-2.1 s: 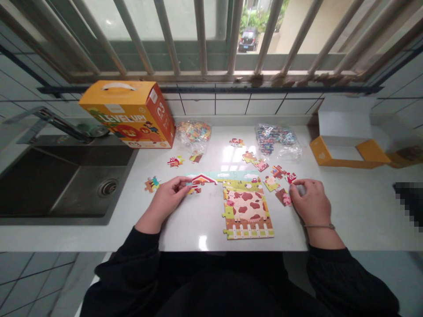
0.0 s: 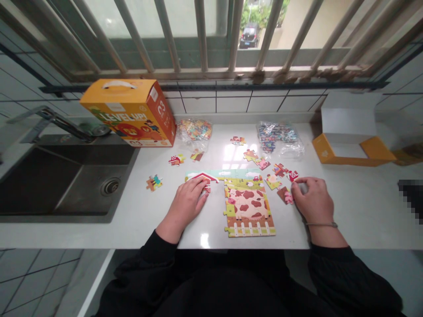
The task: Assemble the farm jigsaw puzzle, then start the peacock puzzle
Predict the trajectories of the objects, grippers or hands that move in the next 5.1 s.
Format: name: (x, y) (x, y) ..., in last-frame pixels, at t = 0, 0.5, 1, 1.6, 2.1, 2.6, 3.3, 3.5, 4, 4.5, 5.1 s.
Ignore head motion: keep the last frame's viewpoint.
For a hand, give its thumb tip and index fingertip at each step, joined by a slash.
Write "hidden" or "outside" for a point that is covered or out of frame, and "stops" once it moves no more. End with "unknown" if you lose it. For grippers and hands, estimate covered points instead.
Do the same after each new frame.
teal overalls puzzle piece: (155, 183) (156, 182) (177, 190) (184, 196) (184, 196) (184, 196) (184, 196) (184, 196) (184, 196) (186, 198) (204, 202)
barn window puzzle piece: (176, 160) (176, 160) (176, 160) (177, 160) (178, 163) (214, 187) (219, 187) (220, 187) (220, 186) (216, 184) (216, 184)
left hand: (206, 194)/(209, 183) (156, 187)/(154, 179) (183, 192)/(173, 187) (175, 168)/(170, 156) (179, 169)/(174, 163) (212, 194)/(214, 185) (219, 195)/(223, 186) (221, 193)/(221, 192) (220, 201)/(224, 190) (182, 208)/(184, 193) (195, 209)/(198, 204)

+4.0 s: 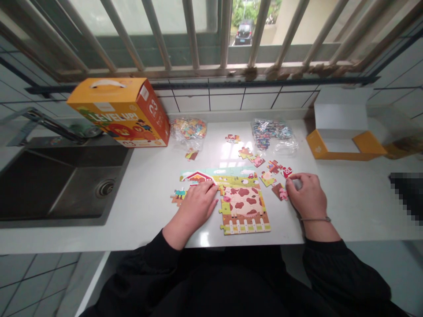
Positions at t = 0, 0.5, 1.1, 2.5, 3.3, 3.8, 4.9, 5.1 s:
teal overalls puzzle piece: (178, 196) (180, 198) (198, 202) (206, 209) (200, 207) (196, 206) (203, 214) (209, 212)
farmer's face puzzle piece: (233, 138) (233, 138) (233, 138) (233, 138) (233, 138) (233, 138) (228, 155) (224, 176)
red barn door puzzle piece: (288, 172) (288, 172) (288, 172) (287, 171) (282, 175) hidden hidden (278, 177)
left hand: (215, 200)/(219, 189) (177, 208)/(179, 193) (190, 209)/(193, 203) (198, 215)/(200, 207) (229, 229)/(231, 215) (201, 218)/(204, 208) (205, 223)/(200, 208) (212, 222)/(207, 207)
right hand: (289, 181)/(290, 180) (288, 181)/(290, 180) (289, 181)/(290, 180) (289, 179)/(296, 174) (290, 180)/(293, 174) (272, 166)/(273, 164) (232, 160)/(230, 153) (227, 181)/(223, 175)

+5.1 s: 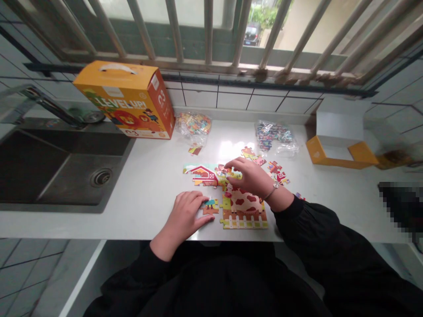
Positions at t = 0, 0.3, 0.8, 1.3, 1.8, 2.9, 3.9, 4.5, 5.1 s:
teal overalls puzzle piece: (211, 206) (212, 206) (214, 206) (215, 205) hidden (216, 204) (219, 198) stops
farmer's face puzzle piece: (228, 173) (228, 187) (229, 190) (228, 191) (229, 190) (214, 191) (216, 186) stops
left hand: (212, 216)/(208, 201) (213, 216)/(209, 201) (214, 216)/(210, 199) (216, 216)/(214, 201) (219, 221)/(224, 210) (214, 211)/(218, 198) (217, 216)/(219, 200) (213, 211)/(219, 201) (213, 209)/(217, 198)
right hand: (230, 177)/(226, 171) (232, 194)/(228, 185) (235, 198)/(233, 191) (234, 199)/(231, 193) (235, 199)/(232, 193) (219, 204)/(214, 202) (271, 184)/(269, 176) (280, 193)/(283, 185) (272, 177)/(271, 171)

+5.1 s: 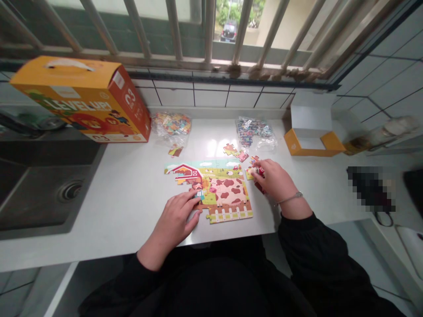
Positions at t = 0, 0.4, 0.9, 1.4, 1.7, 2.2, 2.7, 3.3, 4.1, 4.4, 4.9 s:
yellow-green path puzzle piece: (230, 150) (230, 148) (230, 149) (227, 178) (236, 195) (240, 195) (240, 196) (240, 196) (240, 195) (242, 194) (227, 201)
brown-and-green edge puzzle piece: (175, 151) (175, 151) (175, 151) (175, 151) (174, 150) (168, 157) (200, 218) (202, 219) (203, 218) (205, 217) (201, 219)
left hand: (197, 212)/(201, 200) (197, 212)/(201, 201) (196, 213)/(201, 202) (180, 166)/(174, 161) (179, 153)/(166, 151) (171, 162)/(161, 160) (198, 224)/(199, 215) (202, 225)/(208, 216) (203, 224)/(213, 217) (205, 224)/(214, 217) (187, 216)/(187, 207)
right hand: (254, 173)/(253, 167) (235, 153)/(230, 145) (231, 152)/(230, 144) (230, 184)/(226, 176) (238, 201)/(235, 193) (241, 200)/(238, 192) (241, 201)/(237, 193) (240, 201)/(237, 194) (249, 204)/(244, 189) (248, 202)/(243, 187) (233, 204)/(231, 197)

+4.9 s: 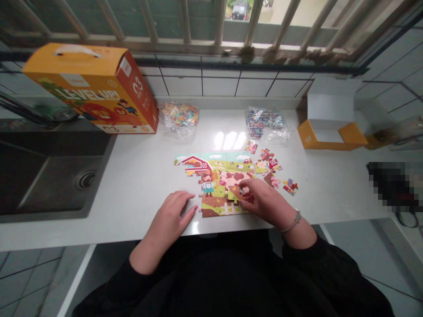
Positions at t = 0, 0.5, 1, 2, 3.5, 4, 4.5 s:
yellow-green path puzzle piece: (235, 194) (202, 199) (194, 192) (196, 195) (196, 197) hidden hidden
left hand: (195, 207)/(195, 198) (197, 204)/(199, 192) (190, 198)/(197, 190) (191, 203)/(198, 199) (192, 204)/(201, 201) (199, 214)/(205, 199) (203, 215)/(206, 196)
right hand: (241, 197)/(239, 190) (212, 202)/(204, 191) (219, 203)/(212, 197) (216, 204)/(208, 198) (216, 204)/(209, 198) (216, 205)/(209, 198) (237, 190)/(231, 185)

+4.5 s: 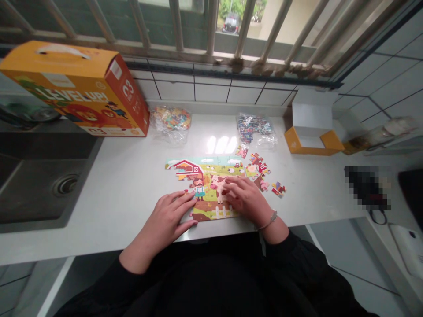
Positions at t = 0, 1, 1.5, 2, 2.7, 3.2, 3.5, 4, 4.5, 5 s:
pink-and-green pig puzzle piece: (242, 151) (242, 149) (235, 158) (227, 191) (228, 191) (208, 192) (155, 191) (158, 201) (157, 204) (156, 208)
brown-and-pink pig puzzle piece: (262, 184) (262, 184) (262, 184) (262, 184) (262, 184) (264, 184) (264, 184) (259, 187) (233, 197) (237, 197)
left hand: (194, 220)/(197, 201) (195, 220)/(197, 201) (195, 220)/(197, 201) (198, 220)/(198, 202) (227, 196)/(229, 186) (208, 195)/(209, 195) (160, 194)/(148, 184) (159, 200)/(150, 201) (173, 208)/(173, 196) (158, 211)/(159, 200)
right hand: (229, 195)/(222, 189) (244, 154)/(246, 151) (242, 158)/(238, 158) (239, 191)/(229, 188) (259, 189)/(259, 181) (263, 189)/(262, 183) (264, 189)/(266, 181) (258, 192)/(261, 183) (237, 203)/(234, 192) (239, 203)/(236, 190)

